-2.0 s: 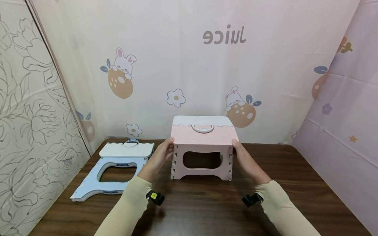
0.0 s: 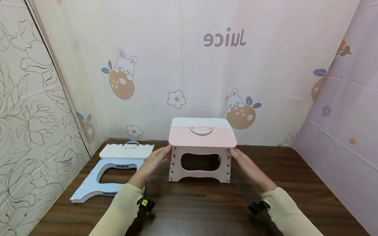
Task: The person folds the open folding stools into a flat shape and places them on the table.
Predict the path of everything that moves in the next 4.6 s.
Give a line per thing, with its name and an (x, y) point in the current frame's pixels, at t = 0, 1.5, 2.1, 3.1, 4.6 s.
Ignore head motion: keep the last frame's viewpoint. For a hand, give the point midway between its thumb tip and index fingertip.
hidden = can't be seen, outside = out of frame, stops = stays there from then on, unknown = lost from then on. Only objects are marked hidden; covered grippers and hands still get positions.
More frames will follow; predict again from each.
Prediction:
left hand: (176, 147) (183, 163) stops
right hand: (236, 148) (229, 165) stops

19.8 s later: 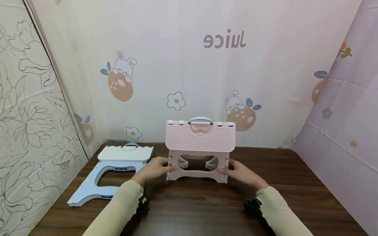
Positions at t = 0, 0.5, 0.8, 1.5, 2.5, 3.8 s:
left hand: (183, 167) (180, 162) (178, 157) (177, 147) stops
right hand: (225, 165) (230, 159) (231, 157) (233, 151) stops

